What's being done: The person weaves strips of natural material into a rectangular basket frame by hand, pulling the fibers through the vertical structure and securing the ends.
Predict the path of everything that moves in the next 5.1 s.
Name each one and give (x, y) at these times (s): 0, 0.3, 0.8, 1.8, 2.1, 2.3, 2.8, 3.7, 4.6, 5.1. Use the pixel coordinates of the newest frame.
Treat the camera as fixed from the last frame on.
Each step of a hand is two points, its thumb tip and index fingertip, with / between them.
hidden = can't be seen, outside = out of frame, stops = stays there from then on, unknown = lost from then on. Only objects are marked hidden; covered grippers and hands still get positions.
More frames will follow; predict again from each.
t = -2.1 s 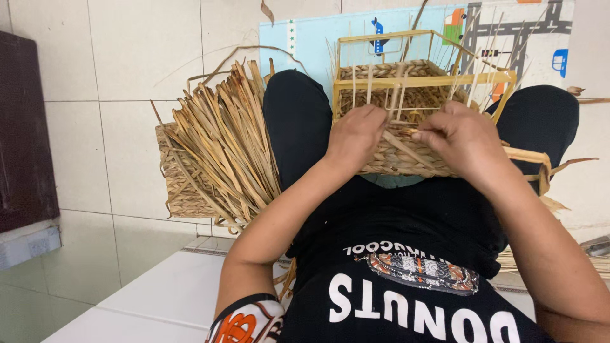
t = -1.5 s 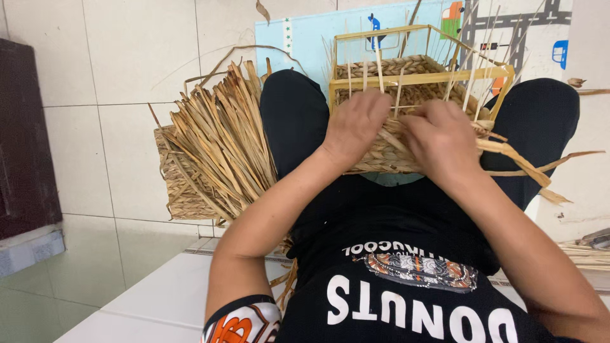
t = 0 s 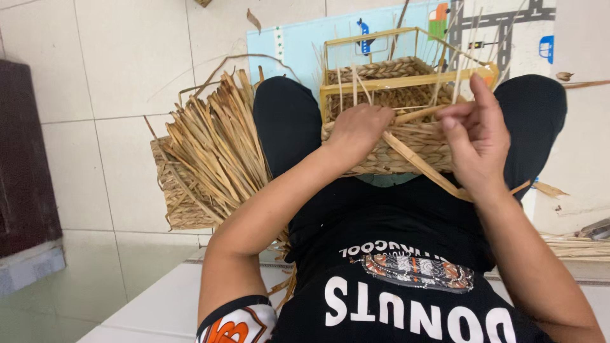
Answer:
partly woven basket with yellow frame: (400, 108) (400, 108) (401, 107) (399, 111) (401, 108) (401, 107) (403, 101) (402, 95) (402, 90) (401, 89)
wide golden fiber strip: (434, 174) (432, 172) (404, 146) (480, 76) (491, 92) (483, 132) (477, 176) (506, 73) (476, 75) (465, 117)
thin tan fiber strip: (424, 113) (499, 140) (495, 133) (536, 118) (487, 188) (489, 195) (532, 182) (480, 183) (475, 176) (479, 177)
left hand: (382, 123)/(383, 120) (382, 124)/(377, 127) (392, 132)/(392, 125) (399, 121)/(393, 122) (397, 122)/(394, 118) (396, 125)/(397, 125) (386, 125)/(385, 116) (385, 120)/(386, 115) (386, 126)/(403, 111) (384, 119)/(400, 103)
right hand: (446, 122)/(460, 87) (423, 128)/(430, 121) (415, 151)/(412, 139) (419, 135)/(424, 121) (383, 170)/(392, 163) (414, 130)/(416, 114) (396, 126)/(401, 121) (426, 62)/(414, 54) (394, 75)/(395, 73) (414, 74)/(410, 68)

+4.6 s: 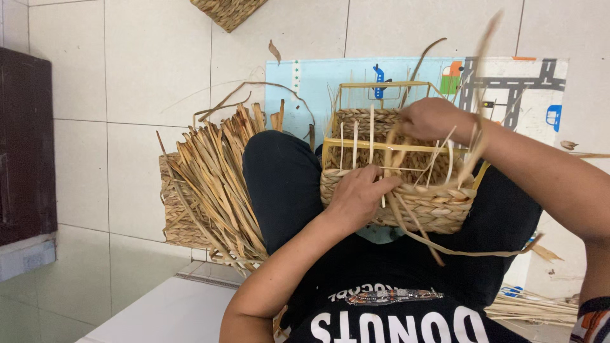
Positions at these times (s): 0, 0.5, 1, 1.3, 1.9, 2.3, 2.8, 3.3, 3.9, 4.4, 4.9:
wide golden fiber strip: (474, 148) (461, 184) (471, 128) (468, 132) (458, 146) (464, 145) (421, 170) (430, 227) (451, 259) (441, 267) (469, 273)
thin tan fiber strip: (462, 253) (469, 257) (472, 255) (472, 252) (465, 267) (466, 280) (473, 280) (403, 228) (472, 282) stops
left hand: (381, 189)/(399, 179) (380, 182)/(397, 171) (385, 185)/(391, 171) (384, 179)/(394, 171) (390, 182)/(397, 180) (390, 181)/(396, 178) (384, 179)/(394, 169) (391, 175)/(403, 174) (381, 176)/(395, 169) (396, 181)/(396, 176) (404, 193)/(433, 190)
right hand: (396, 136)/(397, 132) (416, 135)/(413, 128) (495, 71)/(498, 76) unknown

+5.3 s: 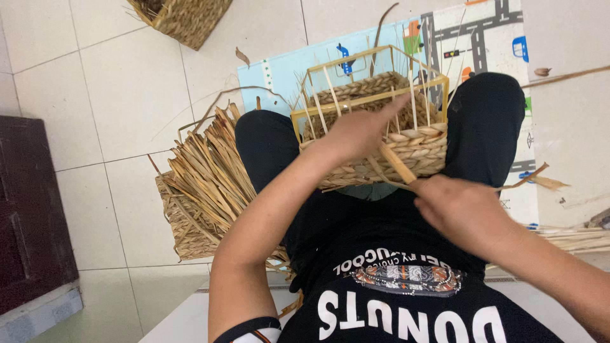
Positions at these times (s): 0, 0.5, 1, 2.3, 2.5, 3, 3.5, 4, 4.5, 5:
wide golden fiber strip: (405, 173) (432, 140) (398, 137) (420, 180) (425, 181) (473, 131) (446, 105) (455, 106) (465, 146) (468, 148)
thin tan fiber strip: (400, 186) (400, 186) (517, 139) (486, 152) (411, 132) (498, 155) (488, 151) (481, 164) (418, 171) (416, 147)
left hand: (368, 139)/(408, 102) (379, 132)/(385, 129) (385, 142)/(392, 125) (377, 131)/(372, 139) (380, 125)/(384, 114) (392, 126)/(391, 125) (384, 143)/(383, 136) (385, 126)/(382, 117) (390, 128)/(383, 140) (394, 136)/(397, 134)
right hand: (420, 206)/(416, 188) (441, 146)/(445, 136) (415, 128)/(414, 124) (407, 140)/(412, 134) (411, 142)/(418, 133) (408, 133)/(407, 127) (381, 118)/(387, 112) (403, 141)/(403, 140) (420, 140)/(423, 134) (421, 161)/(428, 155)

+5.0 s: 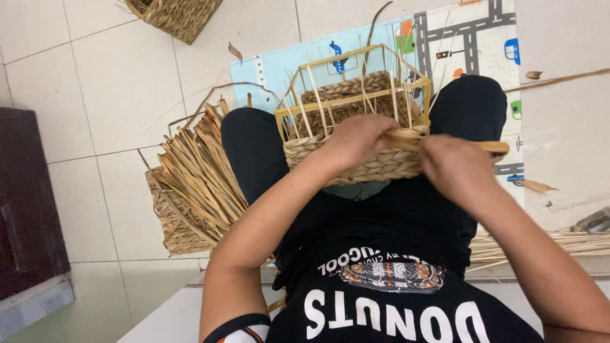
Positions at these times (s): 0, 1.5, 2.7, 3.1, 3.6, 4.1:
wide golden fiber strip: (462, 146) (433, 163) (454, 87) (448, 107) (491, 126) (439, 117)
thin tan fiber strip: (410, 145) (422, 128) (449, 117) (457, 182) (460, 188) (552, 149)
left hand: (389, 133)/(392, 131) (397, 124)/(391, 128) (404, 121)/(402, 126) (408, 125)/(408, 119) (414, 116)/(419, 107) (426, 125)/(417, 126)
right hand: (415, 159)/(423, 152) (419, 132)/(426, 128) (439, 109)/(428, 120) (448, 119)/(449, 92) (509, 127)/(528, 133) (448, 109)/(450, 110)

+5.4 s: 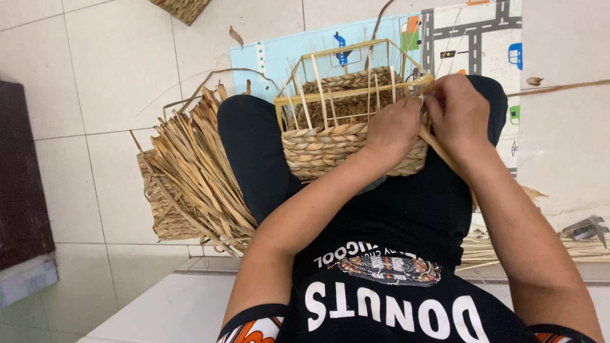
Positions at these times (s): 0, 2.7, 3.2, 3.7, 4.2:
partly woven basket with yellow frame: (354, 112) (326, 124) stops
wide golden fiber strip: (448, 159) (433, 144) stops
thin tan fiber strip: (424, 91) (386, 55) stops
left hand: (422, 111)/(418, 111) (215, 172)/(206, 173) (193, 176)/(190, 181) (203, 181)/(202, 183) (212, 169)/(213, 168)

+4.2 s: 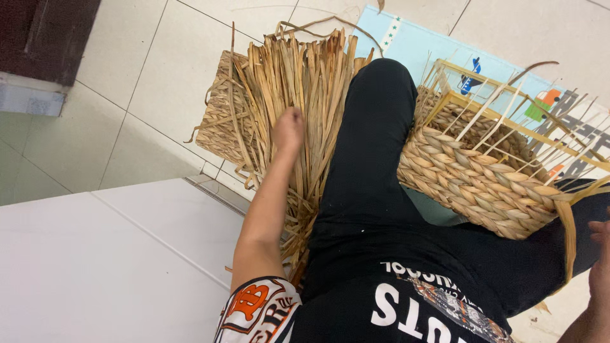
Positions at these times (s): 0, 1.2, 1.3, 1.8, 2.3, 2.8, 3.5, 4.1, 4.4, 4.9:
partly woven basket with yellow frame: (496, 158) (496, 158) (496, 158) (496, 158) (496, 158) (496, 158) (496, 158) (496, 158) (496, 158) (513, 171)
long flat orange-tan fiber strip: hidden hidden hidden hidden hidden (311, 97) (353, 167) outside outside outside
left hand: (299, 117)/(299, 117) (294, 121)/(290, 112) (293, 119)/(293, 110) (298, 122)/(298, 111) (299, 115)/(299, 113) (313, 120)/(307, 121) (473, 170)/(479, 167) (507, 177)/(511, 176) (566, 225)/(569, 217) (553, 200)/(548, 196)
right hand: (604, 228)/(593, 219) (600, 231)/(597, 221) (599, 229)/(597, 221) (595, 226)/(594, 220) (589, 225)/(590, 219) (586, 225)/(586, 221) (518, 226)/(520, 192) outside (600, 261)/(609, 242) (588, 226)/(585, 222)

